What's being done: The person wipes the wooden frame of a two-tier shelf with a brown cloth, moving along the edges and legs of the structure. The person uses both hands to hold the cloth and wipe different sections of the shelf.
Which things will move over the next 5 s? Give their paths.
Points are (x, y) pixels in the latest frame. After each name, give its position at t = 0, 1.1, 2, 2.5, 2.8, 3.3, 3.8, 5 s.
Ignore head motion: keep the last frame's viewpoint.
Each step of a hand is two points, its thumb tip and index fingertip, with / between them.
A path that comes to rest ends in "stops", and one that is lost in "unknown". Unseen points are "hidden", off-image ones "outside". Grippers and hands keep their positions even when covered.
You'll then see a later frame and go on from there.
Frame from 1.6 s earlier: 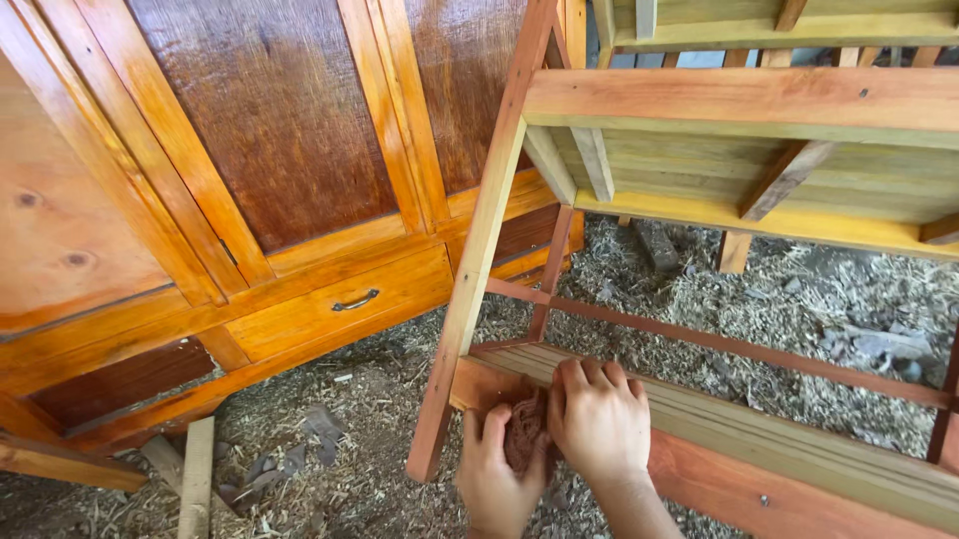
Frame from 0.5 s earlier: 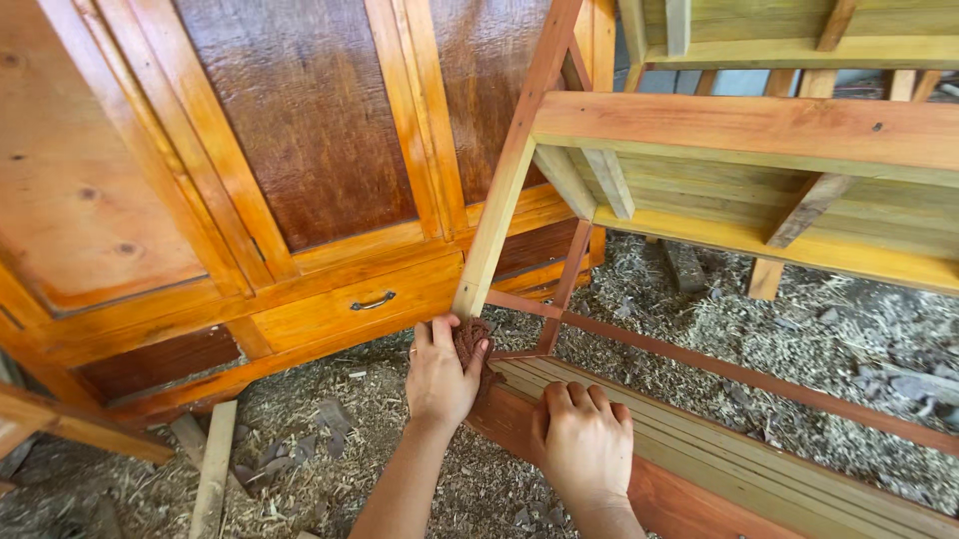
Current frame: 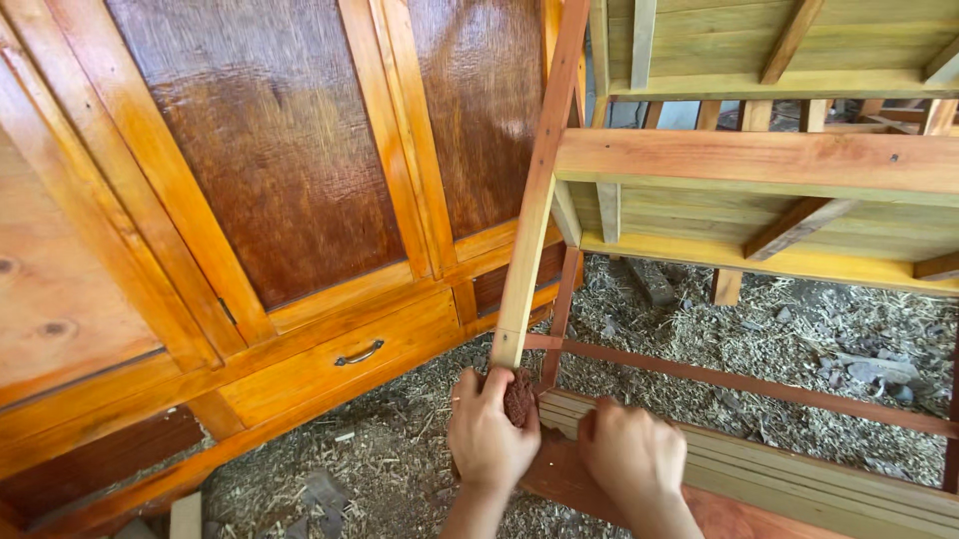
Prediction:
brown cloth: (518, 397) (476, 375) (476, 376) (478, 375) (478, 374) (495, 381) (510, 412) (534, 406)
left hand: (527, 402)/(508, 379) (491, 379)/(455, 363) (492, 378)/(457, 361) (494, 375)/(458, 361) (496, 374)/(457, 357) (511, 375)/(475, 354) (508, 360)/(499, 355) (547, 407)/(522, 383)
right hand: (591, 413)/(606, 425) (507, 392)/(517, 398) (508, 384)/(514, 343) (506, 378)/(525, 325) (500, 378)/(519, 317) (521, 387)/(546, 319) (572, 406)/(591, 377) (582, 427)/(597, 363)

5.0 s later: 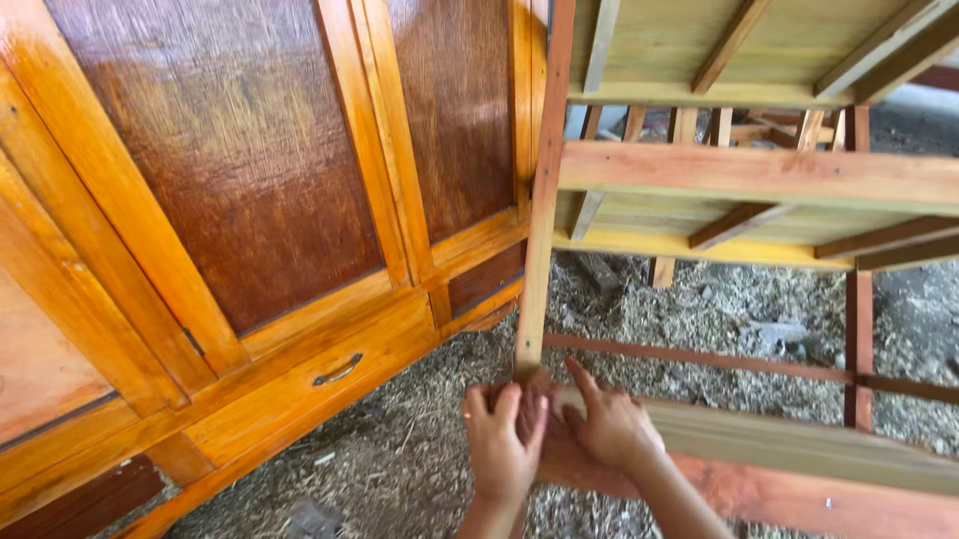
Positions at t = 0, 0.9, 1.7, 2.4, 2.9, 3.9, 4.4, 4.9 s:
brown cloth: (533, 401) (525, 351) (517, 421) (514, 383) (518, 369) (554, 337) (546, 384) (550, 374)
left hand: (546, 400)/(520, 381) (529, 337)/(511, 334) (531, 419)/(498, 394) (484, 400)/(499, 405) (481, 418)/(491, 410) (479, 421)/(491, 421) (495, 373)/(489, 370) (498, 363)/(495, 366)
right hand: (568, 414)/(574, 354) (563, 429)/(579, 356) (554, 403)/(562, 351) (514, 397)/(504, 360) (526, 387)/(513, 345) (552, 340)/(581, 313) (545, 356)/(560, 349) (541, 364)/(554, 352)

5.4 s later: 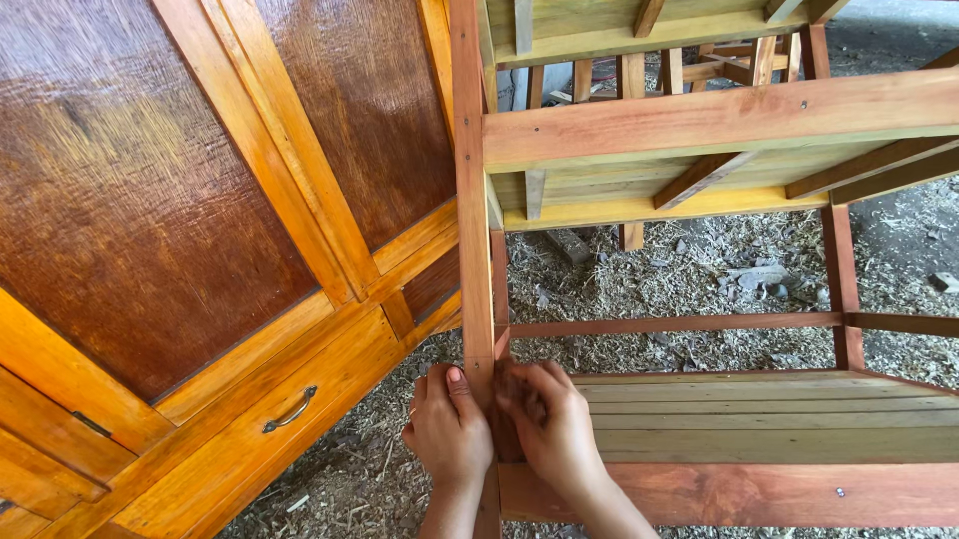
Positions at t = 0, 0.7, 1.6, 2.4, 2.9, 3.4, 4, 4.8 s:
brown cloth: (512, 401) (517, 388) (517, 418) (542, 414) (540, 407) stops
right hand: (505, 387)/(512, 365) (506, 354)/(514, 336) (508, 388)/(522, 394) (498, 504)/(505, 397) (508, 484)/(510, 457) (504, 481)/(512, 446) (496, 497)/(511, 446) (514, 452)/(510, 444)

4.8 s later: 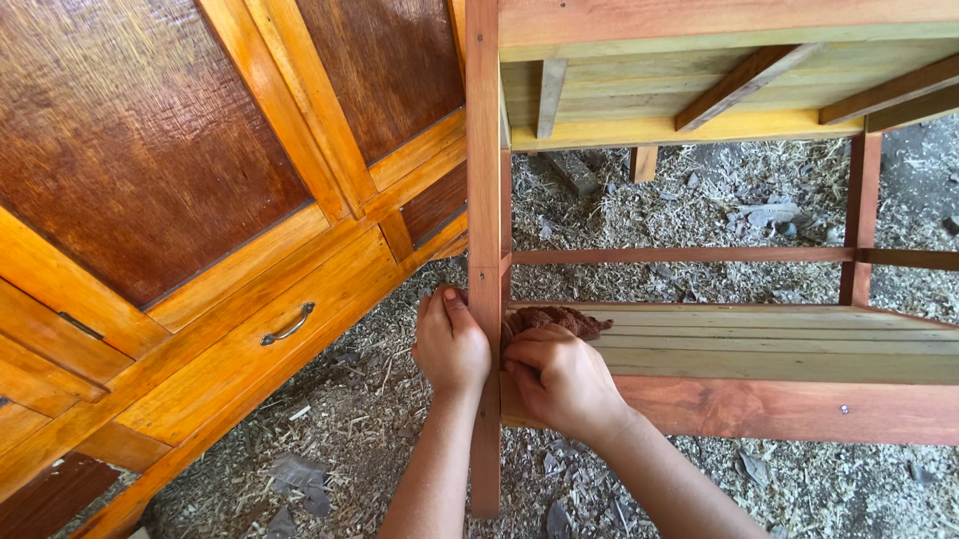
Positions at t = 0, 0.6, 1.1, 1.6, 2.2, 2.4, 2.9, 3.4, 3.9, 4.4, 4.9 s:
brown cloth: (545, 320) (529, 333) (526, 334) (531, 333) (545, 316) (547, 316) (546, 315) (547, 316) (533, 330) (548, 319) (536, 327)
right hand: (514, 368)/(509, 359) (509, 329)/(507, 328) (510, 335)/(510, 324) (513, 349)/(509, 339) (514, 370)/(508, 359) (515, 375)/(504, 365) (518, 374)/(504, 366) (520, 359)/(507, 353) (523, 341)/(513, 342) (520, 366)/(510, 360) (539, 368)/(525, 364)

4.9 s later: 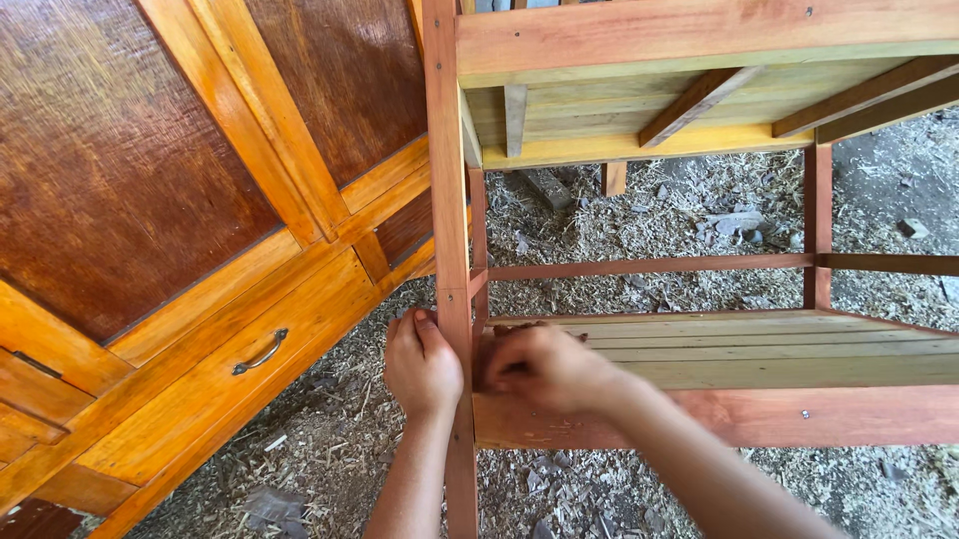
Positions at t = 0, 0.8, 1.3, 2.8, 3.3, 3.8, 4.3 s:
brown cloth: (509, 344) (531, 353) (502, 254) (490, 274) (470, 291) (498, 235) (486, 281)
left hand: (419, 315)/(433, 321) (424, 314)/(438, 319) (426, 312)/(442, 317) (431, 303)/(441, 305) (435, 300)/(446, 304) (434, 302)/(454, 312) (412, 313)/(417, 309)
right hand: (513, 385)/(499, 382) (571, 382)/(561, 380) (517, 152)/(510, 152) (440, 184)/(445, 172) (457, 267)/(463, 249) (439, 77)/(444, 41) (435, 184)/(425, 137)

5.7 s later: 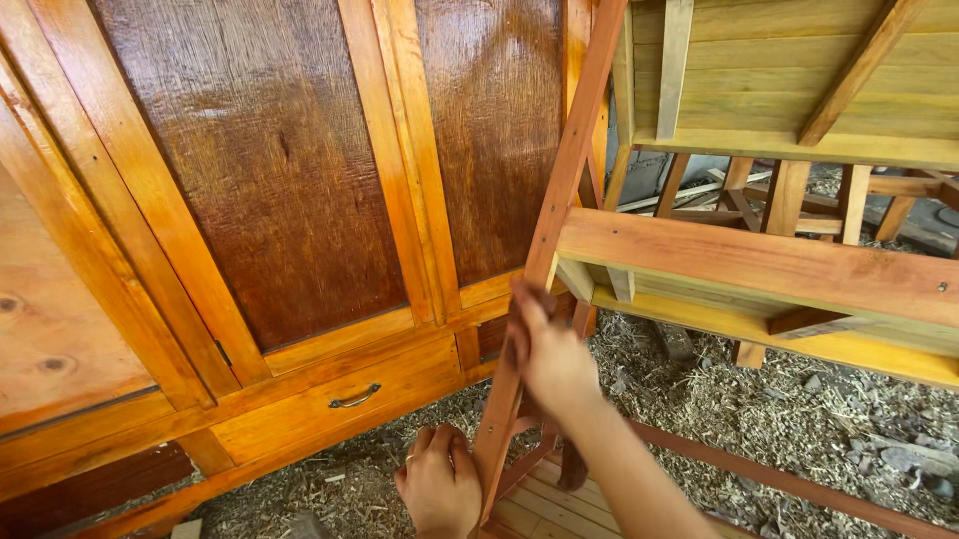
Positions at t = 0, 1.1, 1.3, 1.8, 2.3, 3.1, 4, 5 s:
brown cloth: (557, 427) (567, 404) (535, 399) (550, 406) (565, 429) (578, 275) (558, 426) (581, 282)
left hand: (456, 441)/(462, 441) (495, 444)/(509, 446) (496, 440)/(510, 440) (494, 407)/(501, 402) (491, 405)/(501, 406) (502, 393)/(513, 394) (516, 377)/(531, 376) (518, 373)/(530, 368)
right hand: (515, 333)/(522, 283) (549, 281)/(611, 222) (528, 366)/(596, 313) (537, 396)/(580, 387) (531, 272)/(593, 255) (554, 262)/(583, 278) (559, 256)/(583, 273) (579, 267)/(585, 256)

